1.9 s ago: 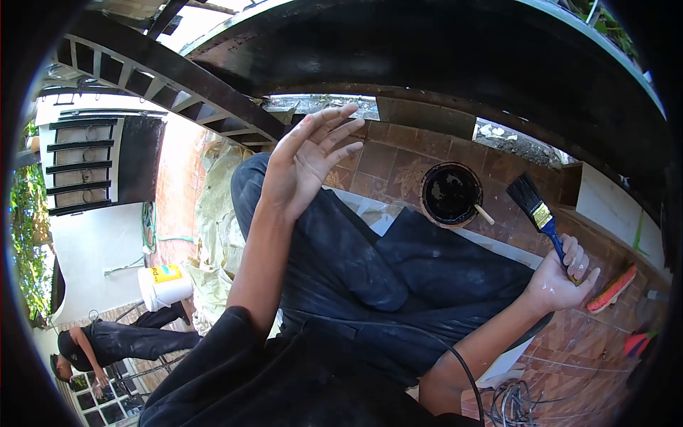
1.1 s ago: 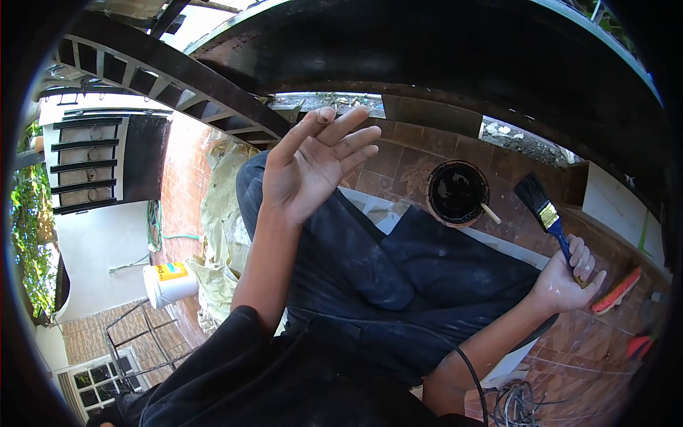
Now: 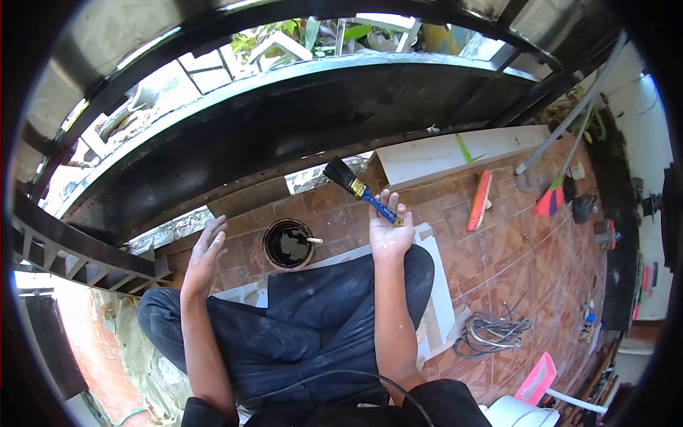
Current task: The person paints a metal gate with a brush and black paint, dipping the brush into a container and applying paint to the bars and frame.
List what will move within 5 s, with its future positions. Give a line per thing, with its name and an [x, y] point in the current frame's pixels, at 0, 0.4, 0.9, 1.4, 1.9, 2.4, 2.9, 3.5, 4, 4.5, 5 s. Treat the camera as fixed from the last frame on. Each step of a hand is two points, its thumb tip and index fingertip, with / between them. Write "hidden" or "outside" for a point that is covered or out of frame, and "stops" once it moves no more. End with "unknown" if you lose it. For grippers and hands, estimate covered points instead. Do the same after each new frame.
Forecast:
blue-handled paintbrush: [360, 189] [360, 240] [300, 259] [280, 258] [281, 252] [289, 256] [290, 262] [291, 270] [296, 269] [308, 267] [310, 272]
left hand: [221, 234]/[222, 218] [258, 269]/[238, 231] [170, 242]/[174, 227] [172, 236]/[179, 227] [188, 229]/[194, 221] [195, 229]/[200, 220] [188, 228]/[194, 219] [190, 228]/[193, 224] stops
right hand: [415, 210]/[405, 211] [387, 263]/[383, 263] [364, 286]/[345, 297] [293, 249]/[295, 265] [291, 245]/[295, 261] [297, 245]/[303, 255] [277, 250]/[290, 254] [317, 285]/[313, 272] [316, 298]/[321, 291] [323, 303]/[333, 294] [322, 307]/[332, 299]

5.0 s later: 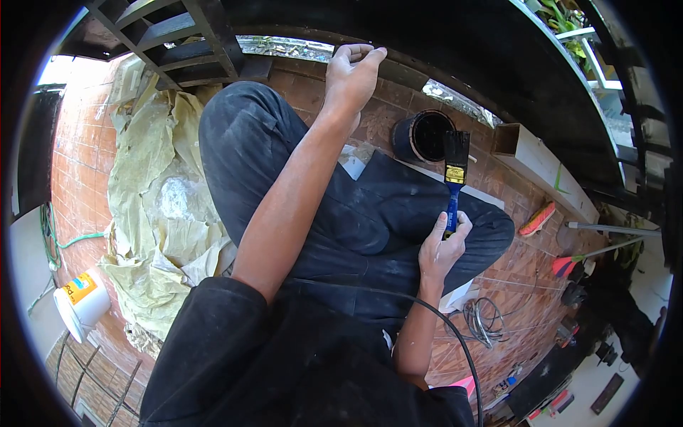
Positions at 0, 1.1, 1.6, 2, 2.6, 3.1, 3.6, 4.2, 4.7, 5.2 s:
blue-handled paintbrush: [455, 177] [498, 195] [560, 162] [554, 129] [549, 114] [527, 116] [507, 124] [562, 123] [510, 123] [565, 105]
left hand: [382, 49]/[373, 50] [390, 72]/[396, 67] [392, 89]/[397, 90] [397, 91]/[400, 92] [416, 96]/[416, 96] [421, 90]/[420, 94] [422, 87]/[423, 92] [411, 76]/[415, 79] [406, 71]/[410, 74] [411, 74]/[415, 77]
right hand: [446, 214]/[455, 213] [488, 224]/[474, 220] [549, 184]/[536, 181] [550, 151]/[533, 154] [547, 133]/[527, 137] [524, 129]/[510, 136] [505, 133]/[494, 142] [556, 141]/[545, 146] [510, 130]/[498, 137] [560, 126]/[539, 128]

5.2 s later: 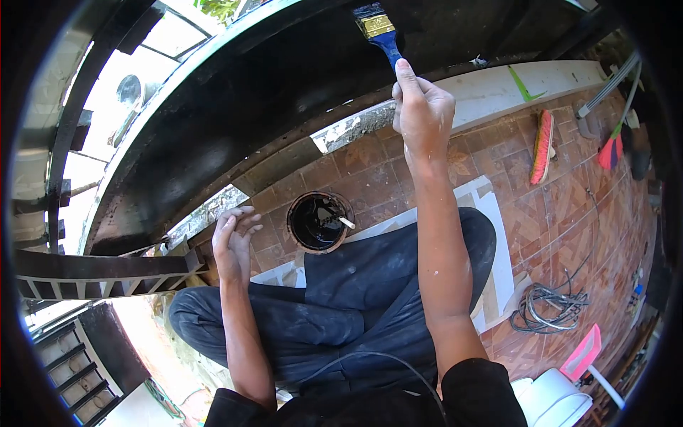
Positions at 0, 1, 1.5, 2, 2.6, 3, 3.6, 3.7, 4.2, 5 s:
blue-handled paintbrush: [380, 32] [427, 36] [414, 84] [444, 25] [313, 71] [415, 36] [454, 38] [426, 40] [458, 39] [372, 68]
left hand: [230, 218]/[240, 210] [231, 219]/[246, 211] [234, 217]/[248, 211] [250, 216]/[259, 210] [245, 217]/[255, 211] [245, 216]/[255, 210] [227, 212]/[254, 213] [223, 213]/[254, 212] [220, 214]/[246, 201] [221, 213]/[247, 201]
right hand: [405, 64]/[391, 99] [441, 64]/[423, 90] [422, 91]/[434, 102] [461, 52]/[448, 63] [340, 94]/[341, 107] [424, 64]/[409, 76] [454, 62]/[440, 75] [436, 64]/[424, 79] [456, 62]/[442, 82] [386, 87]/[397, 98]

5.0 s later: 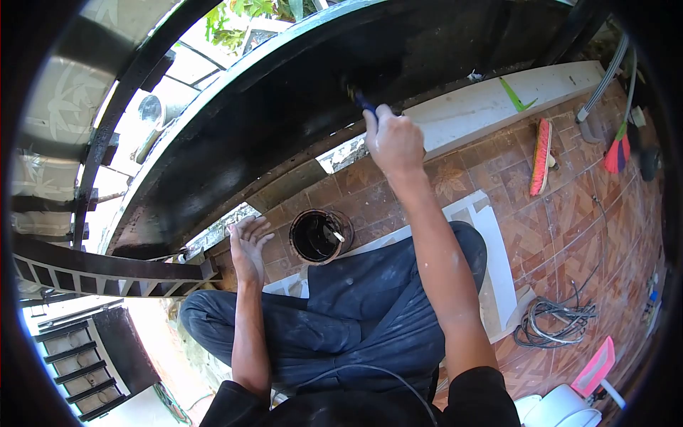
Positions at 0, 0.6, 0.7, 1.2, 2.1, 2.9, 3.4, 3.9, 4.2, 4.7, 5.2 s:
blue-handled paintbrush: [356, 96] [358, 126] [355, 111] [331, 125] [359, 120] [407, 81] [386, 106] [425, 41] [428, 67] [438, 30] [424, 68]
right hand: [369, 113]/[381, 122] [366, 126]/[377, 136] [366, 119]/[378, 131] [341, 130]/[356, 137] [374, 140]/[380, 142] [411, 96]/[417, 102] [392, 126]/[395, 124] [424, 68]/[428, 82] [436, 89]/[444, 97] [452, 52]/[462, 65] [432, 75]/[450, 78]

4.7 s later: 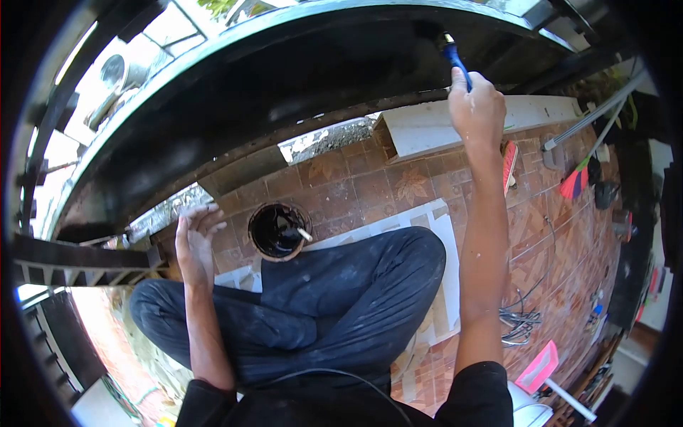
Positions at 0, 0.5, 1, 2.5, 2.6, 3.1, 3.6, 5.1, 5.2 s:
blue-handled paintbrush: [450, 47] [418, 77] [417, 76] [418, 97] [413, 95] [436, 76] [432, 57] [440, 63] [457, 48]
can of black paint with stir stick: [279, 232] [279, 232] [279, 232] [307, 197] [321, 190] [343, 183] stops
left hand: [180, 219]/[204, 207] [163, 227]/[189, 209] [220, 253]/[204, 209] [334, 215]/[293, 193] [346, 210]/[304, 185] [365, 208]/[323, 176] [355, 215]/[325, 182] [334, 273]/[301, 219] [331, 271]/[302, 219]
right hand: [458, 72]/[461, 85] [426, 85]/[441, 92] [427, 96]/[420, 111] [430, 104]/[436, 115] [419, 102]/[427, 113] [446, 90]/[443, 99] [444, 80]/[440, 90] [451, 82]/[444, 93] [465, 74]/[453, 82]

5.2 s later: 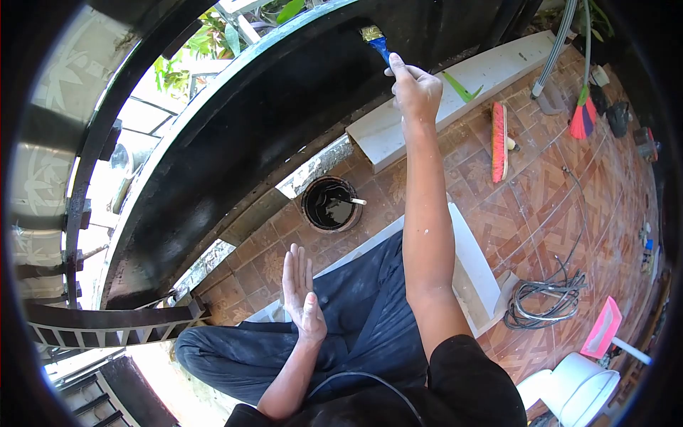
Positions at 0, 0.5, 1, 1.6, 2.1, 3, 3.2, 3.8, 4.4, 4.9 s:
blue-handled paintbrush: [375, 38] [421, 71] [426, 70] [414, 67] [408, 74] [414, 82] [360, 112] [352, 110] [342, 111] [339, 116]
left hand: [313, 293]/[287, 252] [274, 291]/[250, 248] [229, 283]/[212, 245] unknown
right hand: [393, 60]/[388, 73] [421, 73]/[434, 81] [417, 75]/[427, 90] [404, 69]/[413, 77] [411, 73]/[413, 84] [414, 84]/[415, 96] [370, 114]/[383, 118] [358, 104]/[373, 114] [352, 110]/[362, 113] [344, 113]/[363, 115]

